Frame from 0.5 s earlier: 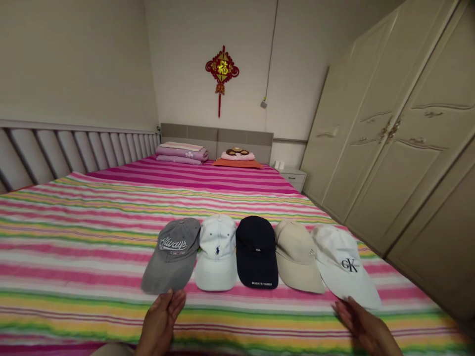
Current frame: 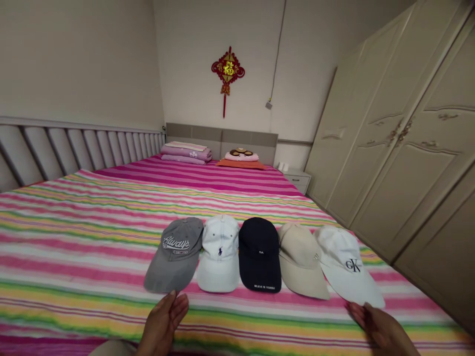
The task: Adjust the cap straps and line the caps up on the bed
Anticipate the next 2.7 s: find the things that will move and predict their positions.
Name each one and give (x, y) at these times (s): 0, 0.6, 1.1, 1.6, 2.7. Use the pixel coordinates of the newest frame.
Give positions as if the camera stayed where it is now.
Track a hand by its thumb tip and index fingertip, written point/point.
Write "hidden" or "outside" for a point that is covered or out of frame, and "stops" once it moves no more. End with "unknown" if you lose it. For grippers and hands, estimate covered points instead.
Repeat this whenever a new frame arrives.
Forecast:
left hand: (177, 294)/(176, 295) (178, 292)/(175, 296) (171, 287)/(166, 293) (169, 292)/(167, 296) (202, 292)/(200, 294)
right hand: (356, 305)/(359, 296) (283, 311)/(289, 325) (225, 281)/(221, 293) (240, 288)/(236, 299) (304, 288)/(305, 298)

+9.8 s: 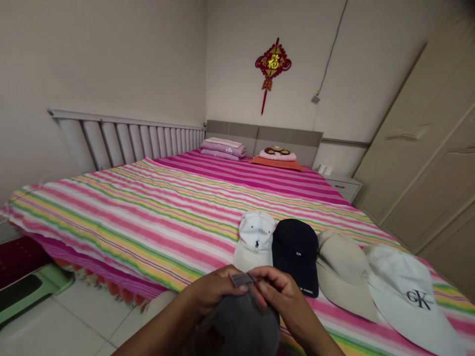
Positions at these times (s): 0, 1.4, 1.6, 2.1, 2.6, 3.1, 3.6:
gray "Always" cap: (241, 321) (258, 342) (254, 344) (254, 347) (257, 333) (243, 323) (256, 303)
left hand: (248, 291)/(258, 302) (262, 293)/(266, 305) (261, 291)/(264, 302) (264, 293)/(259, 305) (246, 278)/(247, 284) (249, 263)/(250, 267) (211, 320)/(222, 313)
right hand: (259, 280)/(248, 273) (272, 282)/(265, 296) (275, 292)/(262, 273) (280, 283)/(275, 290) (282, 276)/(288, 292) (259, 291)/(256, 295) (269, 244)/(264, 241)

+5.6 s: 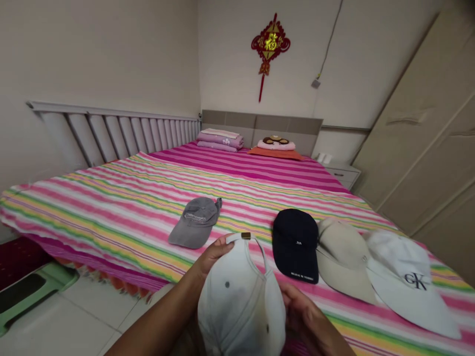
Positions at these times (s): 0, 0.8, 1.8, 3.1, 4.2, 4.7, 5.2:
white polo-logo cap: (240, 300) (264, 333) (241, 315) (231, 280) (195, 218) stops
dark navy cap: (295, 243) (295, 243) (295, 243) (295, 243) (295, 243) (295, 243) (284, 240)
left hand: (232, 244)/(239, 238) (269, 277)/(266, 278) (238, 241)/(237, 242) (206, 296)/(211, 280) (179, 224)/(178, 220) (183, 256)/(183, 249) (239, 269)/(246, 271)

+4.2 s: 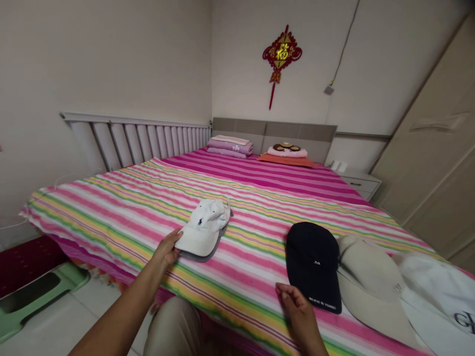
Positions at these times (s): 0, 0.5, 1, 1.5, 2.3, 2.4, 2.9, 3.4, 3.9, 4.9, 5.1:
dark navy cap: (313, 264) (313, 264) (299, 258) (300, 324) outside outside outside outside (262, 332) (258, 303) (242, 261)
left hand: (188, 232)/(187, 228) (191, 267)/(191, 259) (250, 286)/(257, 289) (268, 276)/(272, 263) (293, 305)/(295, 306) (299, 311)/(302, 311) (288, 310)/(298, 307) (275, 288)/(272, 291) (248, 245)/(251, 257) (231, 313)/(239, 297) (217, 251)/(221, 240)
right hand: (283, 290)/(279, 288) (338, 319)/(338, 317) (321, 299)/(319, 298) unknown

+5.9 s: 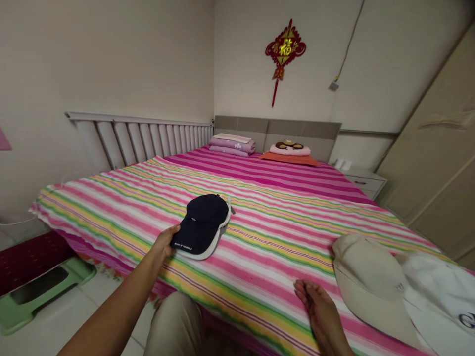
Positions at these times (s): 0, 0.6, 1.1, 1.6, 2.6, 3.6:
beige cap: (371, 285) (371, 285) (335, 269) (304, 337) outside (283, 326)
left hand: (183, 227)/(183, 226) (203, 250)/(199, 231) (258, 280)/(265, 278) (291, 284)/(295, 275) (293, 299)/(292, 302) unknown
right hand: (302, 282)/(306, 282) (379, 334)/(381, 334) (357, 319)/(361, 316) outside/(335, 327) (324, 300)/(329, 312) (337, 291)/(317, 289)

